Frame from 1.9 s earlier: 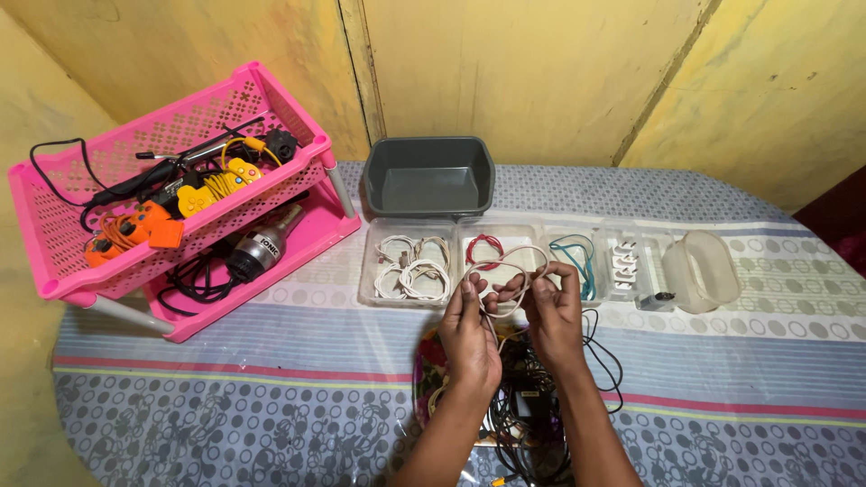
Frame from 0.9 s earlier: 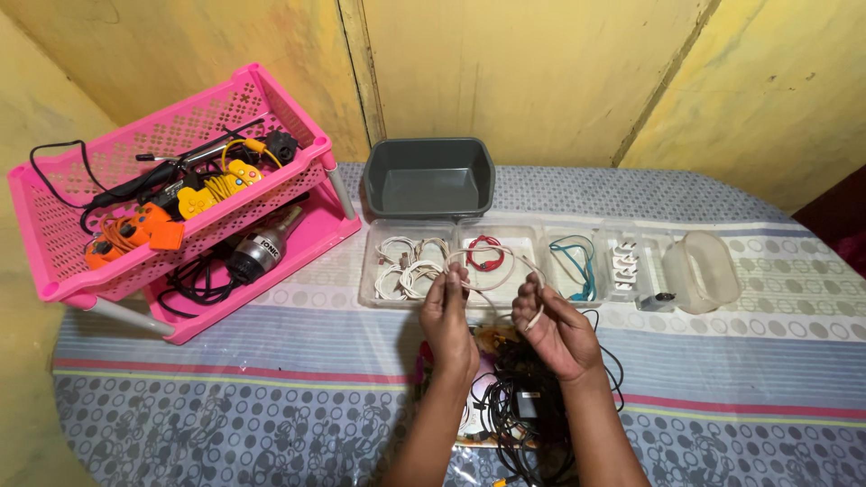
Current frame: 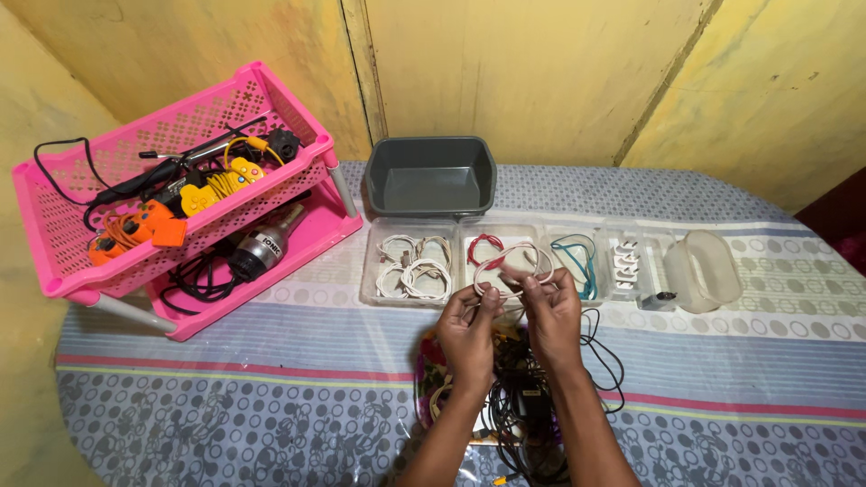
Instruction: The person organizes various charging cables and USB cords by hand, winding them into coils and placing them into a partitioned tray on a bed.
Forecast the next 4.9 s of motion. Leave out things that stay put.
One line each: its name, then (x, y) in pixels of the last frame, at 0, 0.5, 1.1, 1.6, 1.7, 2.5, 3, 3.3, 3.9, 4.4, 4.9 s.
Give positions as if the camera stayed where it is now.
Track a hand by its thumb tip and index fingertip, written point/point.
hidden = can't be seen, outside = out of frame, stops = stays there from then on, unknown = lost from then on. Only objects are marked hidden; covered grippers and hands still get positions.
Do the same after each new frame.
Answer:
pinkish-white charging cable: (511, 275) (496, 273) (489, 300) (476, 298) (476, 299) (481, 304) (466, 293) (476, 297) (498, 296) (493, 286) (484, 281)
left hand: (491, 292)/(487, 289) (472, 288)/(472, 288) (466, 263)/(481, 277) (445, 264)/(461, 276) (451, 265)/(469, 278) (501, 287)/(486, 277) (482, 277)/(465, 269) (491, 288)/(481, 276) (484, 294)/(488, 293) (474, 291)/(481, 287) (483, 295)/(481, 276)
right hand: (529, 280)/(534, 277) (509, 301)/(523, 274) (507, 329)/(506, 298) (516, 315)/(509, 307) (518, 309)/(510, 308) (522, 305)/(526, 308) (536, 305)/(524, 295) (538, 291)/(535, 277) (531, 289)/(528, 280) (500, 306)/(501, 296) (500, 310)/(496, 289)

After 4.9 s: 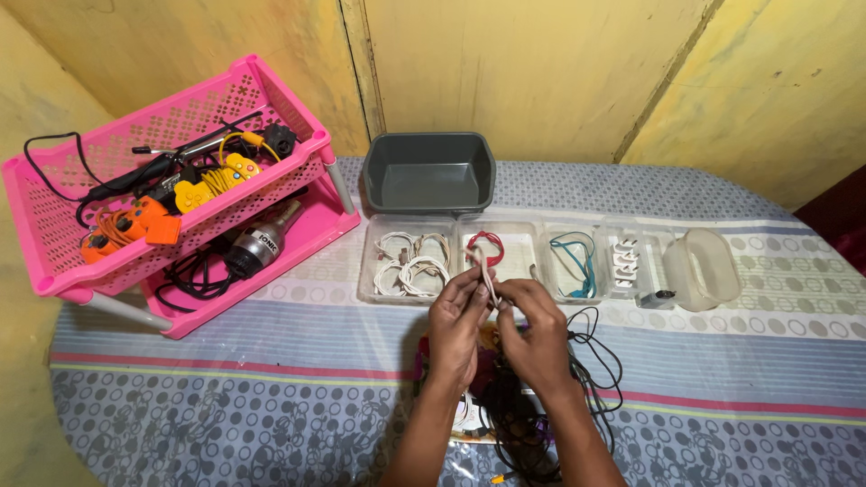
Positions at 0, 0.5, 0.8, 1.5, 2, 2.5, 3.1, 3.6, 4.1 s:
pinkish-white charging cable: (486, 277) (482, 284) (495, 289) (486, 287) (506, 283) (497, 279) (509, 289) (486, 295) (498, 298)
left hand: (484, 291)/(483, 271) (477, 282)/(474, 274) (475, 290)/(462, 268) (482, 282)/(472, 256) (484, 300)/(490, 297) (488, 296)/(494, 289) (486, 298)/(501, 291) (462, 302)/(462, 298) (483, 304)/(490, 293)
right hand: (501, 306)/(498, 285) (513, 296)/(513, 279) (528, 294)/(523, 274) (497, 322)/(500, 309) (522, 302)/(522, 299) (517, 302)/(516, 296) (539, 297)/(516, 273) (556, 294)/(544, 283) (513, 307)/(517, 281)

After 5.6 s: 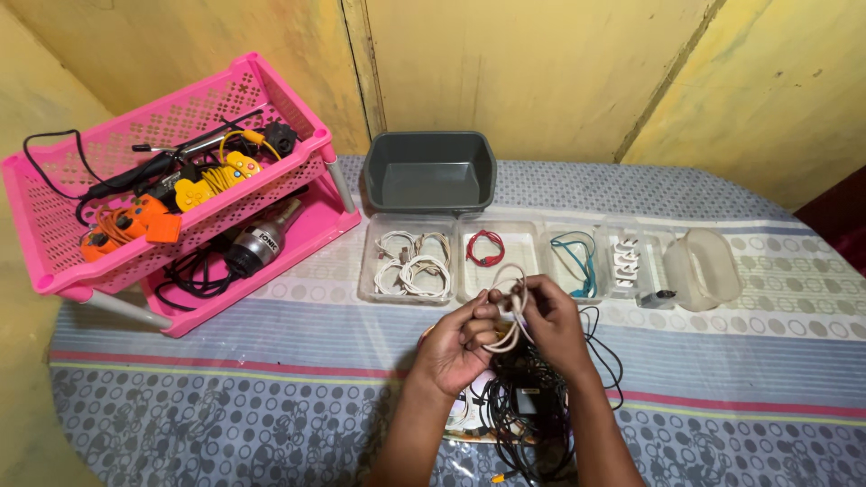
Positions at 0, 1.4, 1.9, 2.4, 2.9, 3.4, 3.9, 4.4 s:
pinkish-white charging cable: (505, 311) (500, 293) (497, 283) (506, 295) (501, 294) (503, 306) (503, 320) (506, 312)
left hand: (478, 296)/(490, 297) (453, 270)/(463, 272) (470, 277)/(483, 271) (483, 283)/(497, 281) (467, 285)/(482, 282) (475, 274)/(502, 284) (488, 277)/(498, 274) (497, 286)/(506, 273)
right hand: (523, 300)/(520, 292) (560, 293)/(542, 293) (528, 295)/(527, 282) (518, 297)/(516, 287) (539, 283)/(542, 280) (532, 284)/(534, 273) (521, 292)/(526, 278) (517, 296)/(511, 289)

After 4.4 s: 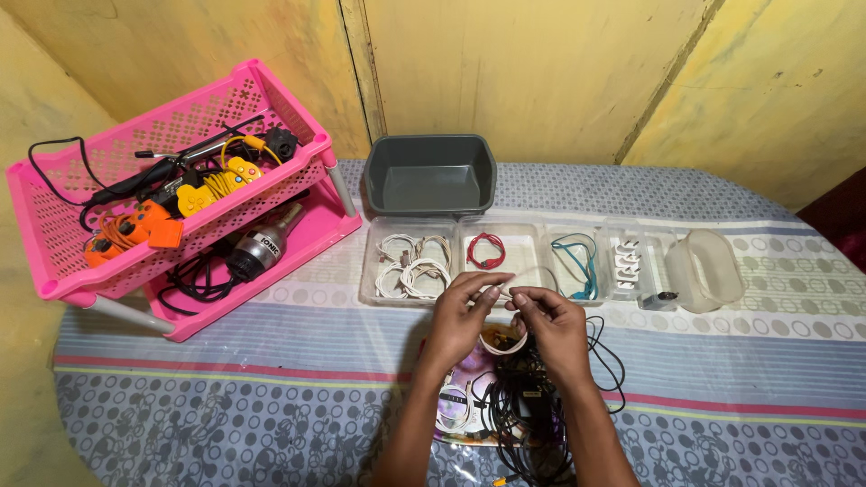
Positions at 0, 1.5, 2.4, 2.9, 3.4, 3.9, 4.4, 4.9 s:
pinkish-white charging cable: (506, 315) (498, 313) (508, 312) (523, 308) (512, 299) (500, 295) (480, 282) (485, 281)
left hand: (497, 289)/(506, 275) (480, 293)/(487, 277) (491, 296)/(501, 295) (490, 289)/(505, 288) (481, 284)/(491, 283) (474, 279)/(482, 274) (435, 269)/(443, 265) (438, 272)/(445, 268)
right hand: (518, 299)/(512, 292) (527, 300)/(522, 288) (559, 282)/(541, 287) (535, 298)/(533, 286) (546, 291)/(522, 284) (518, 306)/(528, 283) (585, 287)/(585, 275) (597, 280)/(598, 273)

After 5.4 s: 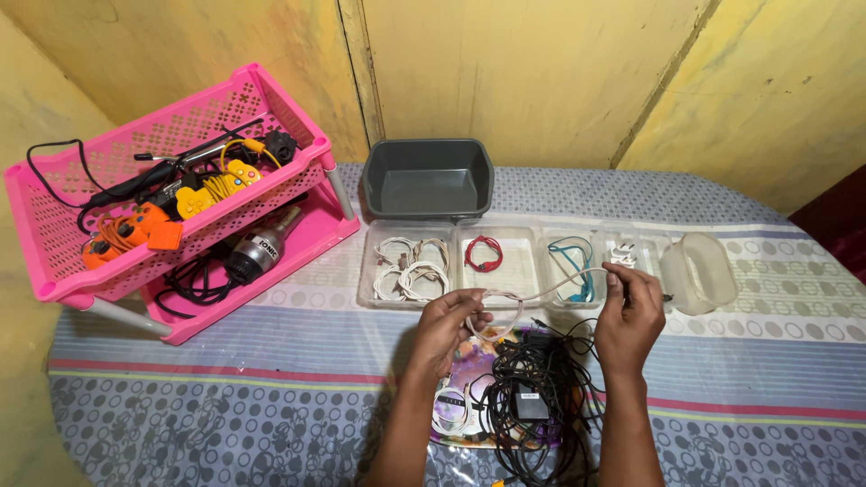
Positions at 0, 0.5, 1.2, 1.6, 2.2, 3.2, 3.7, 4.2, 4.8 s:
pinkish-white charging cable: (501, 311) (531, 312) (527, 303) (511, 283) (489, 281) (495, 315) (486, 309) (479, 303) (483, 309)
left hand: (477, 297)/(485, 295) (497, 310)/(513, 308) (500, 301)/(514, 298) (487, 295)/(492, 287) (455, 285)/(459, 278) (470, 282)/(494, 301) (453, 283)/(465, 300) (442, 280)/(444, 302) (448, 288)/(452, 307)
right hand: (611, 274)/(608, 265) (604, 270)/(603, 264) (548, 293)/(552, 283) (504, 298)/(511, 297) (621, 282)/(622, 312) (509, 311)/(508, 288) (538, 301)/(536, 301) (554, 298)/(552, 283) (547, 288)/(533, 286)

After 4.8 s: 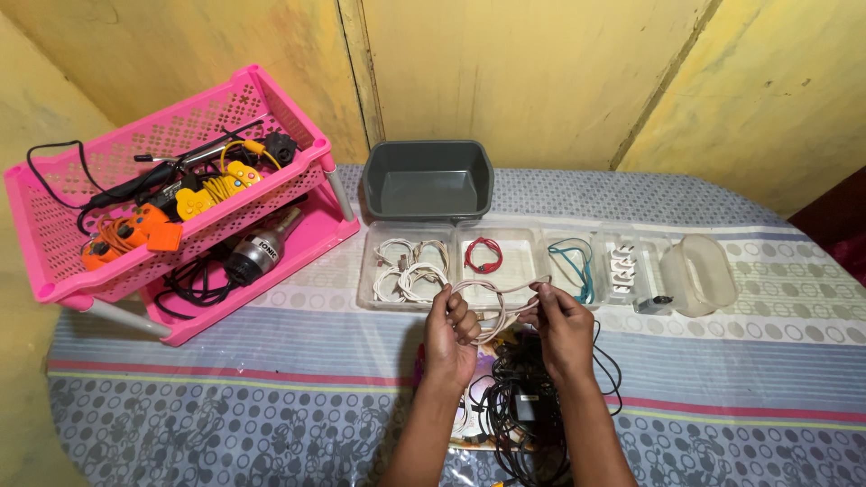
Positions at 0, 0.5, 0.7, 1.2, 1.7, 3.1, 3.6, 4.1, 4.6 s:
pinkish-white charging cable: (482, 310) (494, 315) (500, 320) (480, 305) (494, 321) (502, 320) (501, 319) (497, 315) (487, 309)
left hand: (447, 289)/(451, 307) (459, 289)/(462, 305) (469, 293)/(471, 311) (445, 297)/(458, 310) (468, 286)/(495, 321) (473, 287)/(496, 313) (474, 296)/(489, 305) (469, 295)/(482, 303) (455, 293)/(475, 295)
right hand: (545, 288)/(532, 286) (536, 292)/(532, 289) (523, 301)/(524, 294) (505, 306)/(493, 304) (505, 322)/(512, 305) (548, 297)/(546, 289) (539, 290)/(541, 282) (533, 299)/(528, 291) (508, 309)/(502, 308)

